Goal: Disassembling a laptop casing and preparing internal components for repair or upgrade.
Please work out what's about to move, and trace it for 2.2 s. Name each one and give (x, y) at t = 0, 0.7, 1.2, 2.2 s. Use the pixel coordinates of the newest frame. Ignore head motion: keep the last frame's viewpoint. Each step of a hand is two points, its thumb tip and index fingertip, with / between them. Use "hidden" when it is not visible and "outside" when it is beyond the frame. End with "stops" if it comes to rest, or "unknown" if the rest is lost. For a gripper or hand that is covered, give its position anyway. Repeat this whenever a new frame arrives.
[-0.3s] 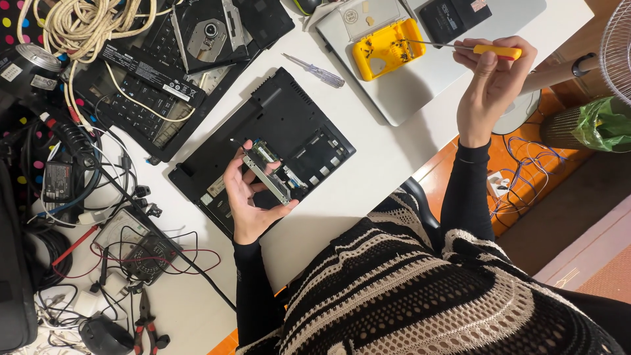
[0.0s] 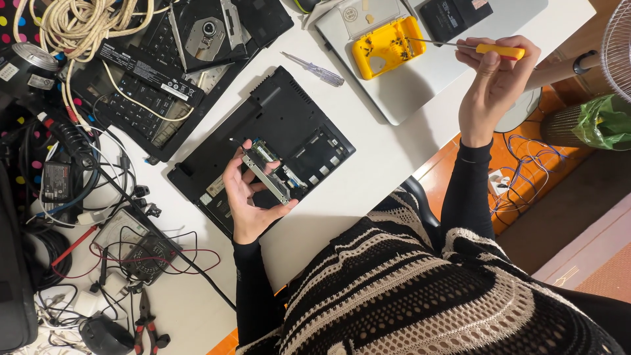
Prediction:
yellow-handled screwdriver: (477, 48) (463, 52) (462, 52) (351, 122)
right hand: (490, 50)/(498, 46) (472, 54)/(480, 52) (476, 55)/(485, 47) (374, 115)/(374, 107)

